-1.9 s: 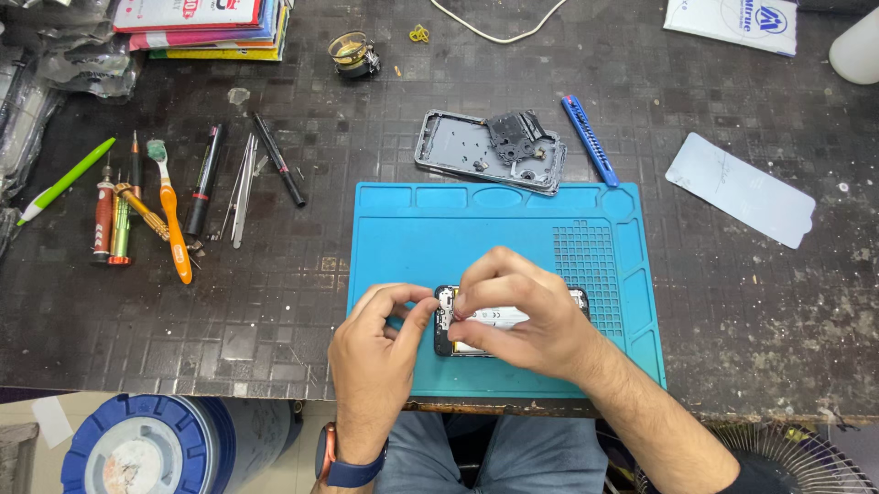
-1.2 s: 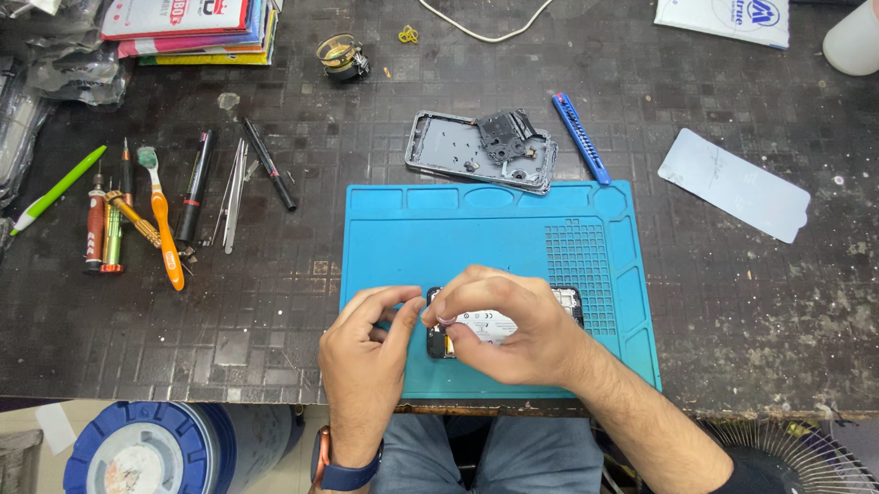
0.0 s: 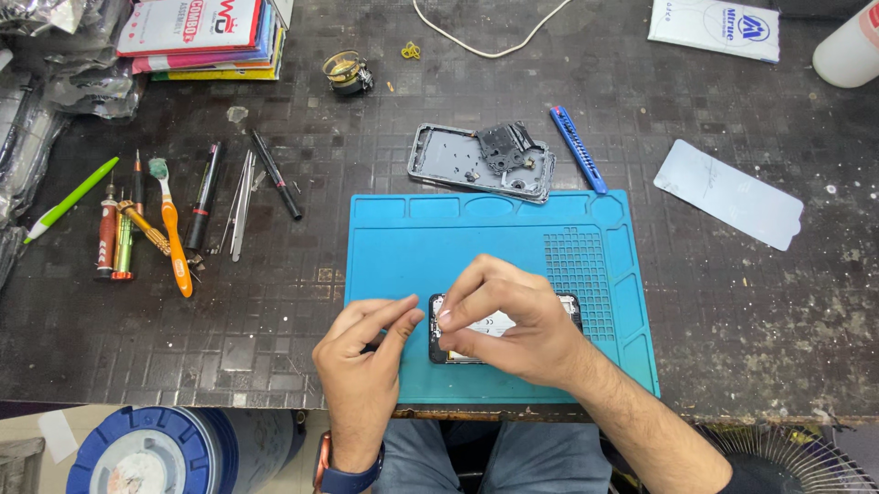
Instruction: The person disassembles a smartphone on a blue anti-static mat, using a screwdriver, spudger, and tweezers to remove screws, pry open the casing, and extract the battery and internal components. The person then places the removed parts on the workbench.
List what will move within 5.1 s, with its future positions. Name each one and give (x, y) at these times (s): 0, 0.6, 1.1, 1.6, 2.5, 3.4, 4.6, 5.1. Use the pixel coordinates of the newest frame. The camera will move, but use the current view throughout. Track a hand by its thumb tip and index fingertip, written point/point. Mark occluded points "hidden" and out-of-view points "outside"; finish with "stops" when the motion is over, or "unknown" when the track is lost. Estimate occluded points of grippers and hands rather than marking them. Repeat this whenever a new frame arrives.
pink-red precision screwdriver: (445, 318) (454, 314) (452, 315) (451, 313) (463, 306) (508, 260) (555, 216) (554, 217)
left hand: (416, 313)/(413, 295) (419, 319)/(414, 301) (422, 317)/(419, 304) (422, 319)/(419, 306) (427, 331)/(423, 314) (432, 323)/(433, 310) (459, 154)/(465, 140) (459, 152)/(463, 142)
right hand: (442, 344)/(450, 322) (458, 327)/(457, 306) (448, 332)/(452, 309) (459, 329)/(453, 309) (470, 319)/(481, 298) (526, 256)/(559, 232) (579, 208)/(618, 189) (578, 209)/(612, 189)

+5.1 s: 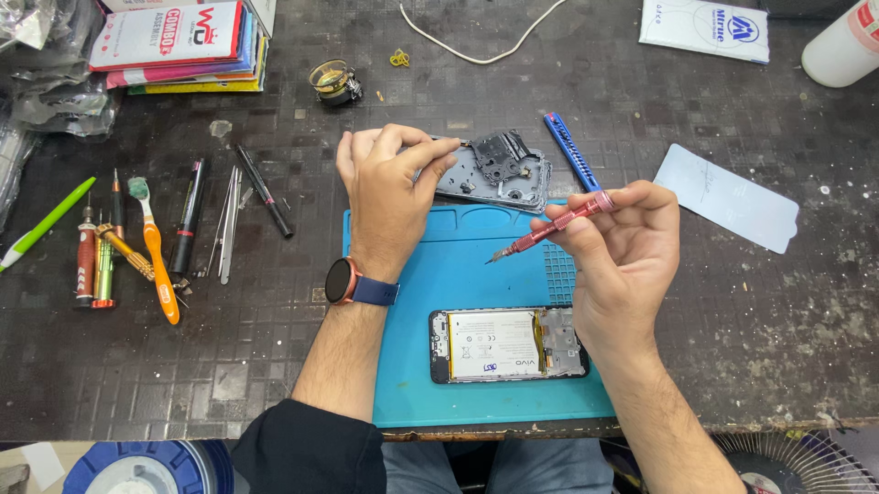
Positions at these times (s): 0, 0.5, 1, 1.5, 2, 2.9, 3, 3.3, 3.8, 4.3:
pink-red precision screwdriver: (554, 226) (546, 241) (576, 228) (621, 187) (614, 207) (624, 213) stops
left hand: (453, 161)/(457, 150) (462, 165)/(457, 159) (490, 193)/(476, 185) (502, 222)/(496, 212) (502, 225)/(499, 221) (438, 284)/(428, 266) (434, 323)/(425, 307) (440, 342)/(425, 315) (422, 339)/(413, 317) (481, 378)/(435, 298)
right hand: (577, 217)/(611, 197) (563, 226)/(593, 205) (598, 212)/(634, 175) (634, 190)/(663, 190) (639, 222)/(659, 223) (571, 286)/(584, 280) (568, 286)/(581, 283) stops

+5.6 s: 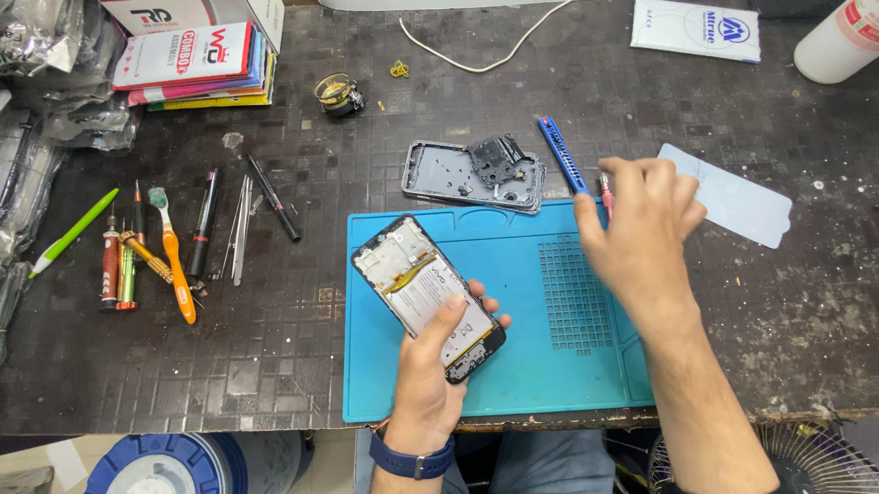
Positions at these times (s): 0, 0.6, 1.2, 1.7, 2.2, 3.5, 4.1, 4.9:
blue utility knife: (563, 158) (569, 159) (693, 140) (643, 176) (612, 352) (599, 344) (584, 329) (651, 364)
left hand: (459, 298)/(468, 283) (441, 299)/(464, 283) (445, 298)/(466, 282) (441, 297)/(469, 278) (428, 303)/(459, 276) (418, 300)/(467, 287) (426, 302)/(459, 279) (453, 315)/(476, 285)
right hand: (581, 200)/(604, 166) (578, 179)/(585, 170) (662, 150)/(674, 132) (634, 176)/(622, 166) (585, 348)/(580, 330) (575, 341)/(564, 335) (577, 327)/(559, 321) (638, 354)/(616, 347)

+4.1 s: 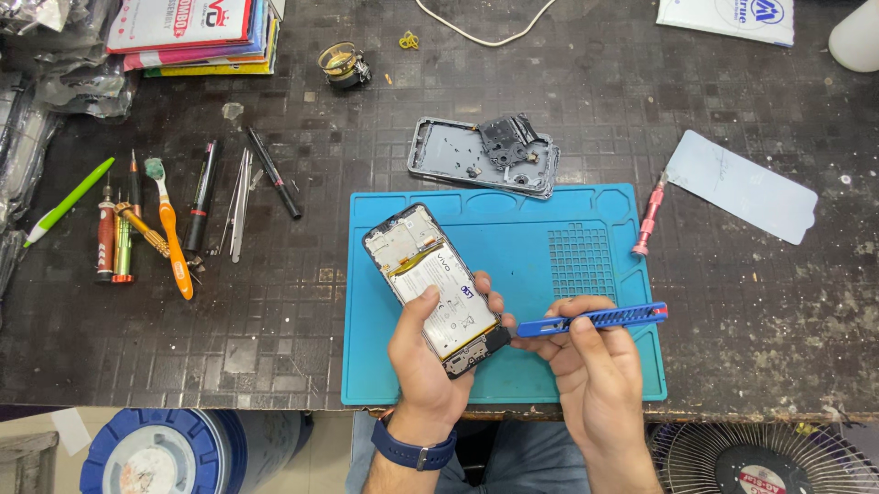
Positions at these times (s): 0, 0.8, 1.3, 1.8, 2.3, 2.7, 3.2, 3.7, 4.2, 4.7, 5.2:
opened smartphone body: (435, 291) (445, 291) (447, 290) (447, 291) (454, 292) stops
silver phone battery with yellow edges: (444, 302) (452, 302) (453, 303) (454, 302) (459, 304) stops
blue utility knife: (591, 321) (660, 361) (500, 385) (532, 199) (635, 129) (727, 103) (698, 129) (689, 141) (673, 163) (689, 154) (648, 147)
small black phone speaker cover: (477, 353) (481, 355) (473, 360) (513, 158) (512, 145) stops
left hand: (428, 287)/(463, 265) (455, 302)/(480, 271) (449, 298)/(486, 278) (447, 295)/(477, 265) (454, 292)/(492, 277) (446, 288)/(487, 275) (449, 289)/(489, 275) (455, 289)/(495, 278) (460, 289)/(495, 280) stops
right hand: (582, 318)/(564, 311) (644, 348)/(621, 340) (506, 369)/(494, 330) (531, 173)/(540, 162) (620, 155)/(637, 147) (713, 154)/(719, 113) (687, 126)/(677, 164) (671, 132)/(672, 179) (644, 196)/(676, 192) (693, 177)/(711, 171) (651, 171)/(663, 160)

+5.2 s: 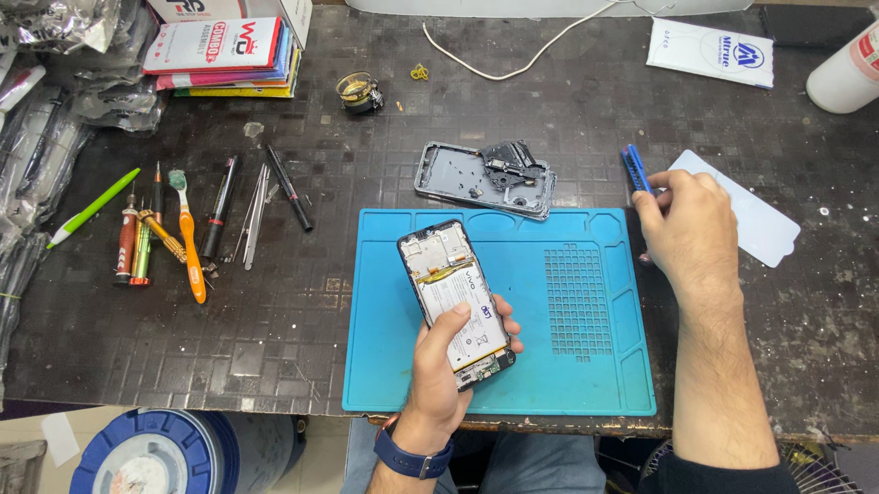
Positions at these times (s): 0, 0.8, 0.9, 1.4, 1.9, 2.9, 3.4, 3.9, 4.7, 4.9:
opened smartphone body: (456, 305) (506, 313) (519, 316) (482, 298) (483, 299) (490, 311) (492, 315) (497, 324) (490, 324) (484, 325)
silver phone battery with yellow edges: (463, 317) (502, 329) (509, 331) (485, 317) (485, 316) (492, 328) (493, 332) (495, 340) (488, 341) (482, 342)
blue utility knife: (639, 176) (630, 194) stops
left hand: (461, 303)/(493, 296) (503, 327)/(517, 290) (513, 327)/(520, 297) (493, 284)/(521, 269) (482, 242)/(523, 256) (473, 245)/(511, 261) (456, 237)/(491, 273) (465, 244)/(506, 288) (467, 243)/(502, 290) (461, 248)/(492, 295)
right hand: (643, 198)/(655, 188) (646, 172)/(648, 180) (639, 167)/(640, 172) (611, 179)/(609, 181) (520, 257)/(527, 227) (492, 287)/(489, 271) (485, 295)/(481, 275) (488, 308)/(483, 286) (484, 305)/(485, 290) (480, 305)/(484, 288)

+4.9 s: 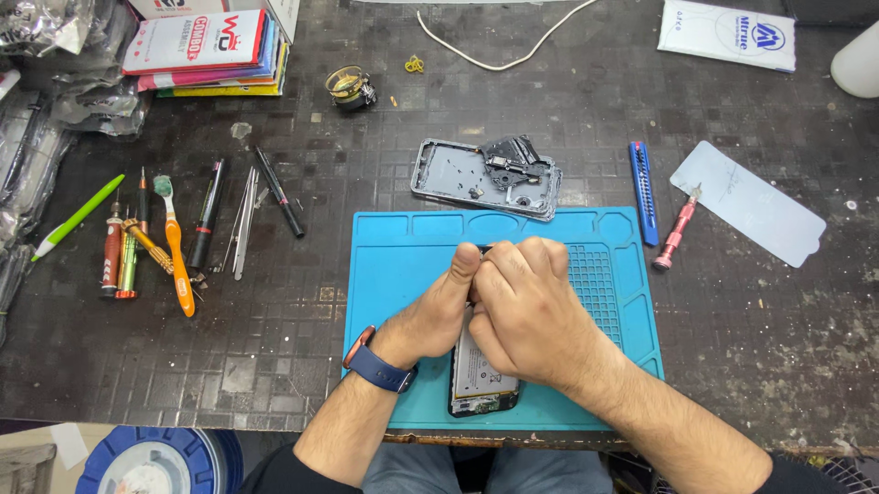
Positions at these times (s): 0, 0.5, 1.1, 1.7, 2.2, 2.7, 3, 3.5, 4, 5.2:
silver phone battery with yellow edges: (486, 349) (487, 344) (488, 345) (495, 348) (497, 353) (501, 353) (505, 359) (508, 362) (512, 359) (579, 397)
left hand: (462, 251)/(496, 298) (457, 249)/(506, 282) (463, 246)/(513, 278) (471, 249)/(531, 262) (478, 250)/(535, 261) (468, 257)/(527, 280) (473, 254)/(521, 307) (472, 261)/(526, 303) (456, 248)/(521, 275) (452, 240)/(532, 268)
right hand: (484, 311)/(487, 293) (488, 303)/(492, 287) (496, 306)/(490, 285) (499, 310)/(491, 282) (493, 319)/(495, 288) (493, 319)/(498, 295) (501, 319)/(497, 299) (508, 322)/(510, 311) (524, 334)/(524, 317) (586, 385)/(573, 369)

